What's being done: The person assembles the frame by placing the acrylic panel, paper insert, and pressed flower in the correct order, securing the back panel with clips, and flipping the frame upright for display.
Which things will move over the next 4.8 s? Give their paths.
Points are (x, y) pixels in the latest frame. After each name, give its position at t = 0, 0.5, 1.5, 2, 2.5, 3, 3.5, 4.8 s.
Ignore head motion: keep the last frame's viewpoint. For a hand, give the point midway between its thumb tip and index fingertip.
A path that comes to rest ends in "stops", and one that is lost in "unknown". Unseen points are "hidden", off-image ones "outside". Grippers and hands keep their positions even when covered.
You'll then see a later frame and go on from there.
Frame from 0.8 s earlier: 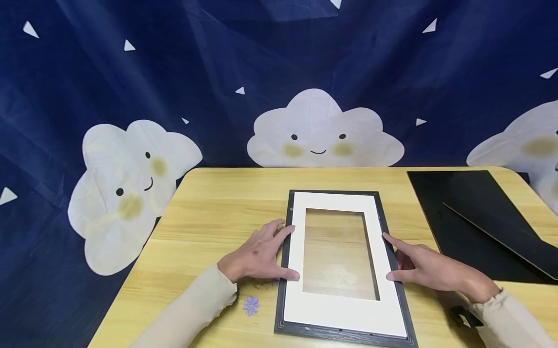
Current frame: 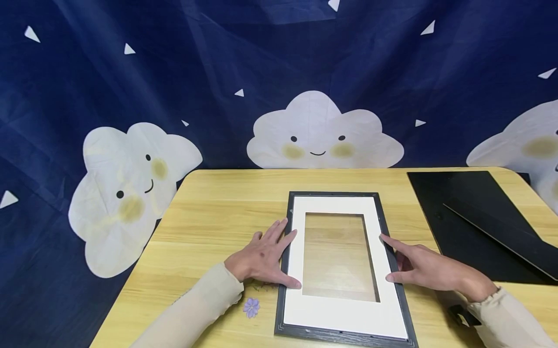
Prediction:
right hand: (381, 257) (379, 257) (377, 254) (375, 252) (379, 258) (380, 260) (379, 260) (383, 276)

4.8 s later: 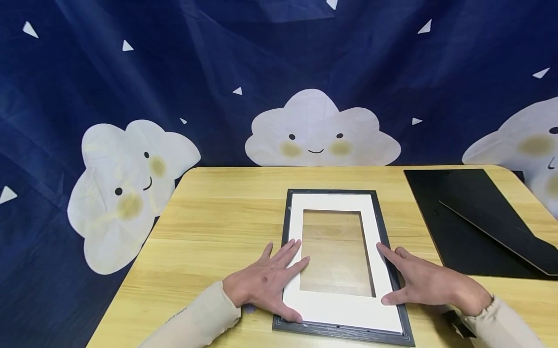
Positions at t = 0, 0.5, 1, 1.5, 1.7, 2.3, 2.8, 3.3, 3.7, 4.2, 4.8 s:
black picture frame: (336, 252) (336, 252) (336, 252) (336, 252) (336, 248) (335, 244) (330, 230) stops
white paper mat: (335, 251) (335, 252) (335, 252) (335, 252) (335, 248) (334, 244) (329, 230) (329, 229) (329, 230) (329, 228) (328, 225)
left hand: (306, 289) (306, 290) (309, 294) (309, 298) (309, 296) (301, 292) (297, 272) (299, 271) (302, 279) (302, 279) (297, 280)
right hand: (380, 272) (379, 273) (379, 273) (379, 273) (379, 274) (378, 269) (371, 256) (370, 263) (358, 267) (356, 272) (354, 276)

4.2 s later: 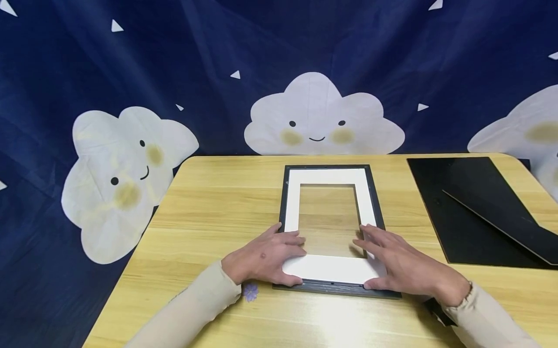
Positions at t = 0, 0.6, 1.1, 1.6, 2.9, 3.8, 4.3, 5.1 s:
white paper mat: (330, 219) (329, 216) (330, 216) (329, 216) (328, 216) (328, 215) (330, 210) (328, 200)
left hand: (302, 270) (297, 271) (294, 270) (292, 273) (325, 287) (324, 288) (331, 280) (331, 277)
right hand: (357, 264) (355, 267) (358, 271) (357, 274) (364, 273) (363, 271) (367, 268) (371, 248)

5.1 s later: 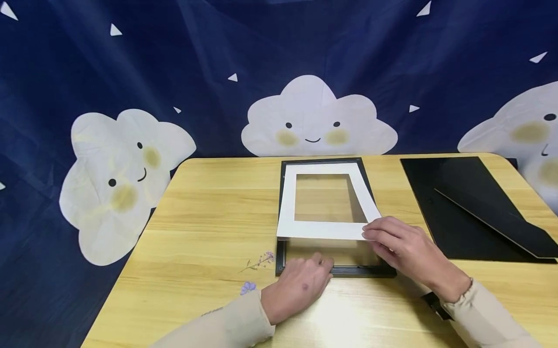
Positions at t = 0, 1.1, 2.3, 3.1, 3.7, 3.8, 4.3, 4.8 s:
white paper mat: (325, 197) (326, 201) (326, 207) stops
left hand: (329, 274) (309, 265) (288, 259) (287, 261) (285, 265) (285, 266) (275, 257) (243, 271)
right hand: (367, 243) (368, 252) (362, 265) (375, 240) (373, 240) (371, 241) stops

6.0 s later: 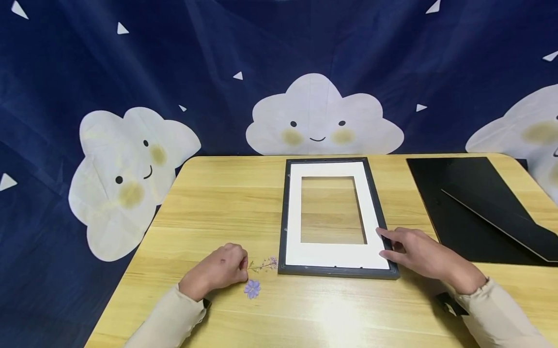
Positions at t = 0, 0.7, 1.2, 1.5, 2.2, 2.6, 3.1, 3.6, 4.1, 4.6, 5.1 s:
pressed pink flower sprig: (264, 265) (259, 252) (257, 240) (260, 226) (296, 204) (320, 202) (331, 197) (323, 196) stops
left hand: (238, 275) (235, 267) (235, 251) (239, 239) (279, 218) (303, 213) (317, 208) (313, 204) (304, 197) (249, 277) (250, 291)

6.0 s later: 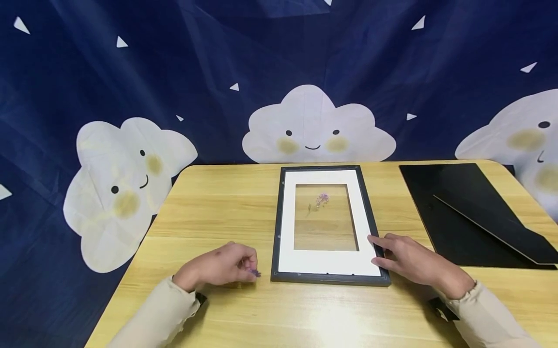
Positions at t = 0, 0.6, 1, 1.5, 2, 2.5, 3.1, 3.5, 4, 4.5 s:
pressed purple flower head: (255, 274) (296, 239) (317, 229) (326, 230) stops
left hand: (252, 279) (296, 242) (316, 234) (323, 231) (315, 231) (288, 237) unknown
right hand: (370, 250) (370, 250) (369, 250) (369, 250) (370, 250) (369, 250) (372, 246) (415, 220) (456, 209) unknown

